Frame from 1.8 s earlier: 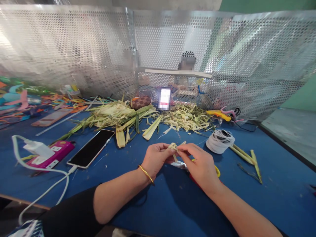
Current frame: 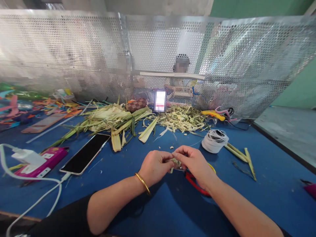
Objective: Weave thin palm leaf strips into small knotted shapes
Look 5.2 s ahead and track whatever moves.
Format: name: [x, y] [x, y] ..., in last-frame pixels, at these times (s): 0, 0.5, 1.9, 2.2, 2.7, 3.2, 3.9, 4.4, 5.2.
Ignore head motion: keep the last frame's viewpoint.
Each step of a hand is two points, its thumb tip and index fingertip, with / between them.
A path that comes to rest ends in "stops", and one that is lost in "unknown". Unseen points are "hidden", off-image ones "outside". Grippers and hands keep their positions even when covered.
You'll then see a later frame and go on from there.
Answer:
small knotted palm leaf strips: [174, 162] [179, 163] [168, 150] [169, 148] [166, 147] [171, 154] [169, 160] [175, 163] [172, 153]
left hand: [174, 163]/[177, 169] [187, 168]/[182, 173] [175, 153]/[175, 157] [175, 150]/[174, 155] [169, 141]/[172, 149] [178, 154]/[175, 158] [182, 170]/[172, 175] [183, 166]/[179, 173] [177, 150]/[177, 157]
right hand: [171, 153]/[174, 157] [179, 145]/[180, 151] [166, 166]/[161, 162] [172, 162]/[166, 161] [174, 153]/[174, 155] [176, 147]/[178, 156] [170, 157]/[169, 157] [178, 147]/[178, 152] [185, 144]/[183, 140]

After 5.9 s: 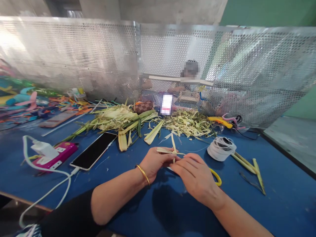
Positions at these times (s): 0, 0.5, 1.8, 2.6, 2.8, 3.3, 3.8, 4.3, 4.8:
left hand: [180, 156]/[178, 152] [183, 156]/[178, 156] [177, 151]/[178, 155] [181, 154]/[180, 157] [181, 155]/[177, 159] [178, 153]/[179, 153] [178, 154]/[180, 154] [177, 152]/[178, 152] [175, 152]/[175, 153]
right hand: [178, 170]/[168, 167] [180, 162]/[183, 173] [179, 158]/[181, 170] [182, 158]/[180, 164] [182, 157]/[179, 162] [182, 156]/[181, 160] [181, 156]/[180, 160] [177, 157]/[183, 167] [176, 160]/[182, 172]

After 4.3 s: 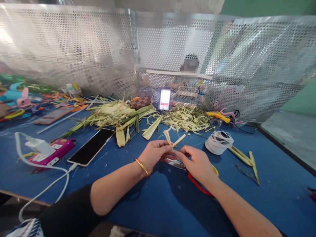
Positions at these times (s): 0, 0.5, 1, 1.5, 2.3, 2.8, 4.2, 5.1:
small knotted palm leaf strips: [172, 146] [172, 147] [179, 154] [180, 165] [175, 151] [174, 149] [173, 148] [178, 149]
left hand: [175, 146]/[176, 147] [174, 147]/[173, 148] [178, 144]/[182, 156] [182, 152]/[184, 168] [177, 153]/[178, 160] [180, 150]/[180, 153] [175, 146]/[175, 148] [179, 154]/[181, 153]
right hand: [175, 152]/[181, 161] [174, 154]/[180, 166] [182, 145]/[183, 150] [180, 151]/[180, 156] [180, 153]/[179, 154] [177, 155]/[174, 157] [179, 153]/[177, 146] [179, 149]/[182, 156]

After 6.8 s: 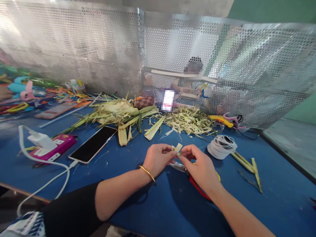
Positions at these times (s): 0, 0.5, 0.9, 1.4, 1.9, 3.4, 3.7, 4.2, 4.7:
small knotted palm leaf strips: [177, 151] [175, 150] [175, 149] [176, 151] [177, 152] [180, 163] [182, 165] [182, 167] [180, 160]
left hand: [177, 153]/[177, 153] [179, 150]/[176, 151] [179, 148]/[176, 150] [179, 153]/[179, 154] [182, 154]/[175, 153] [183, 164]/[183, 163] [188, 167]/[184, 170] [186, 169]/[183, 172] [186, 164]/[181, 168]
right hand: [180, 156]/[182, 155] [177, 158]/[174, 162] [184, 152]/[180, 150] [182, 153]/[178, 156] [180, 154]/[180, 156] [182, 152]/[182, 158] [181, 152]/[181, 158] [180, 153]/[179, 157] [185, 149]/[185, 157]

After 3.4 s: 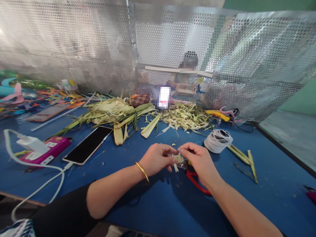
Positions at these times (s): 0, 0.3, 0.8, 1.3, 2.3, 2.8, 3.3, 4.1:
small knotted palm leaf strips: [177, 159] [178, 162] [178, 163] [176, 157] [169, 146] [168, 146] [169, 148] [175, 153]
left hand: [180, 160]/[179, 159] [184, 163]/[180, 166] [183, 165]/[179, 168] [182, 160]/[177, 164] [175, 150]/[173, 154] [177, 145]/[172, 150] [174, 141]/[173, 147] [180, 158]/[177, 161]
right hand: [178, 149]/[178, 154] [177, 149]/[178, 155] [176, 149]/[176, 153] [181, 146]/[182, 153] [171, 161]/[165, 158] [171, 157]/[169, 162] [180, 147]/[179, 144] [175, 149]/[177, 154]

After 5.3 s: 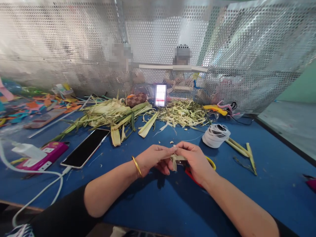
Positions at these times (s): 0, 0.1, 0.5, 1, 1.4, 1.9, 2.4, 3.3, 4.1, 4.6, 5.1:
small knotted palm leaf strips: [175, 159] [177, 160] [176, 162] [167, 147] [170, 147] [168, 145] [166, 144] [171, 147] [171, 145] stops
left hand: [179, 147]/[175, 162] [182, 151]/[175, 164] [186, 160]/[176, 169] [170, 144]/[167, 150] [174, 151]/[171, 151] [172, 146]/[171, 148] [167, 141]/[172, 143] [173, 144]/[173, 152] [173, 145]/[171, 146] [175, 145]/[168, 149] [173, 146]/[169, 148]
right hand: [172, 148]/[176, 153] [173, 148]/[176, 153] [172, 147]/[178, 154] [172, 159]/[163, 156] [171, 157]/[166, 156] [171, 158]/[166, 159] [177, 146]/[174, 140] [177, 141]/[176, 148] [174, 147]/[170, 143] [173, 149]/[174, 155] [171, 148]/[171, 151]

